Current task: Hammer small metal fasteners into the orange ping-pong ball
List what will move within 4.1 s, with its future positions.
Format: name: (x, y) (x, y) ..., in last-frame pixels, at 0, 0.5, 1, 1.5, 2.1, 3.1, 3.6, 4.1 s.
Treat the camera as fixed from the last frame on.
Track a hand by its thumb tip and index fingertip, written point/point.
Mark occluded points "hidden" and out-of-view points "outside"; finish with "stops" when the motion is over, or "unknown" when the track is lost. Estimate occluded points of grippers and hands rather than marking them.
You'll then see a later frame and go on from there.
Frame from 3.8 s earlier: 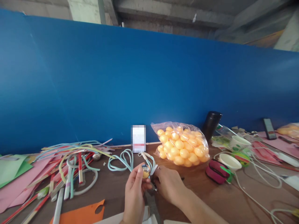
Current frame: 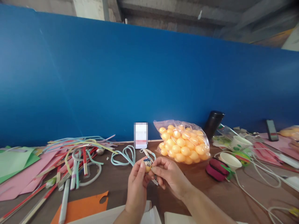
right hand: (151, 167)/(154, 168) (151, 167)/(154, 168) (152, 166)/(153, 168) (151, 166)/(154, 166) (150, 166)/(153, 165) (150, 165)/(154, 164) (149, 165)/(153, 164) (177, 180)/(178, 179)

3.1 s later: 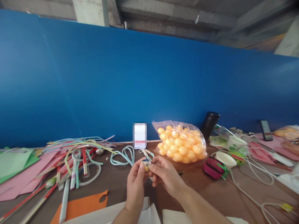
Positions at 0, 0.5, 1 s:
right hand: (149, 163)/(152, 164) (148, 164)/(152, 164) (175, 178)/(175, 178)

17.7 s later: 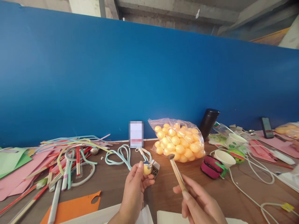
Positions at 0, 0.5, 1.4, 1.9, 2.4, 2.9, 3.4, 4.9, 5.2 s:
orange ping-pong ball studded with metal tacks: (147, 168) (144, 167) (141, 165) stops
small hammer with wooden handle: (180, 181) (183, 191) (181, 186) (180, 182) (180, 182) (180, 182) hidden hidden hidden
left hand: (144, 162)/(147, 167) (141, 162)/(143, 166) (136, 161)/(140, 164) (137, 162)/(140, 164) (138, 161)/(140, 164) (137, 161)/(140, 164) (135, 161)/(138, 161) (137, 160)/(143, 162) (137, 161)/(142, 162)
right hand: (184, 187)/(179, 175) (190, 199)/(182, 180) (152, 172)/(154, 171) (153, 172)/(152, 171) (153, 171)/(150, 172) (153, 171)/(149, 172) (152, 162)/(151, 164) (146, 165)/(149, 171) (147, 168)/(147, 169)

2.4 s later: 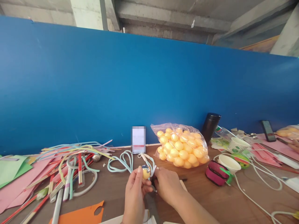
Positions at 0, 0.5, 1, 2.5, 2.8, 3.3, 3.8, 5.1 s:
right hand: (158, 178)/(154, 179) (158, 178)/(153, 179) (156, 169)/(156, 170) (151, 172)/(153, 178) (152, 175)/(152, 176) (154, 170)/(154, 169) (149, 172)/(149, 171) (149, 172)/(151, 173)

